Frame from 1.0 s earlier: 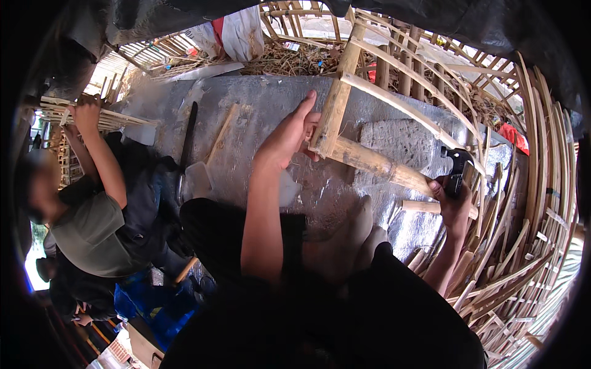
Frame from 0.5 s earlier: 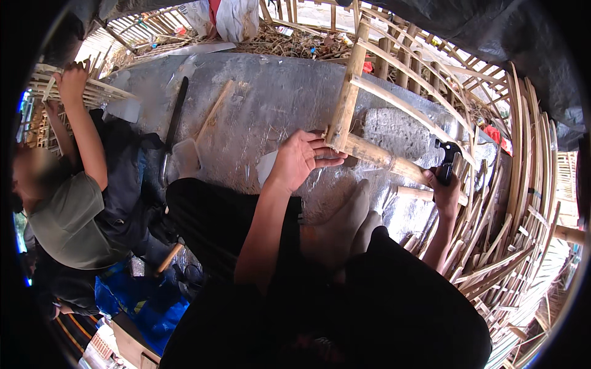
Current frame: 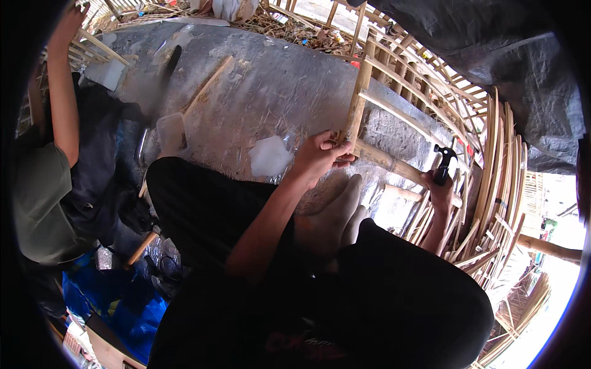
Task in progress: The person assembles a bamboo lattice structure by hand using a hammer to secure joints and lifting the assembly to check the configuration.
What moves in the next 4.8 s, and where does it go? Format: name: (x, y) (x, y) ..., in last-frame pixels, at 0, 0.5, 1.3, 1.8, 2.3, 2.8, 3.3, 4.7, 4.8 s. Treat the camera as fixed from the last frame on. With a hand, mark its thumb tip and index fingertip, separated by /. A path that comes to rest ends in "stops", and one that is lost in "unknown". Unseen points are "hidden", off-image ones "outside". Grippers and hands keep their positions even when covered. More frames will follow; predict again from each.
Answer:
bamboo lattice frame: (416, 120) (417, 115) (429, 111) (422, 108) (420, 106) (416, 104) (416, 104) (422, 112) (422, 110)
black claw hammer: (443, 164) (449, 146) (433, 159) (439, 154) (409, 143) (412, 139) (424, 127) (380, 163) (379, 160)
left hand: (350, 144)/(349, 142) (366, 130)/(352, 111) (396, 70)/(392, 80) (373, 84)/(358, 97) (372, 87)/(360, 100) (375, 87)/(363, 98) (375, 87)/(367, 100) (370, 82)/(359, 94) (371, 82)/(359, 95)
right hand: (422, 174)/(428, 175) (435, 159)/(439, 157) (422, 164)/(431, 159) (430, 158)/(442, 154) (404, 160)/(408, 166) (417, 138)/(422, 158) (422, 132)/(410, 152) (390, 171)/(388, 178) (379, 171)/(383, 179)

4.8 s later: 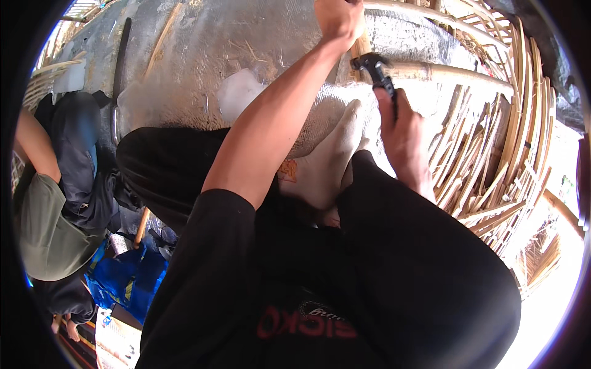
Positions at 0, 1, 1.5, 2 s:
black claw hammer: (380, 81) (394, 74) (437, 77) (523, 92)
left hand: outside/(348, 5) outside/(350, 5) outside/(357, 12) outside/(333, 10)
right hand: (381, 95)/(389, 106) (385, 86)/(400, 88) (434, 90)/(422, 107) (512, 87)/(516, 96)

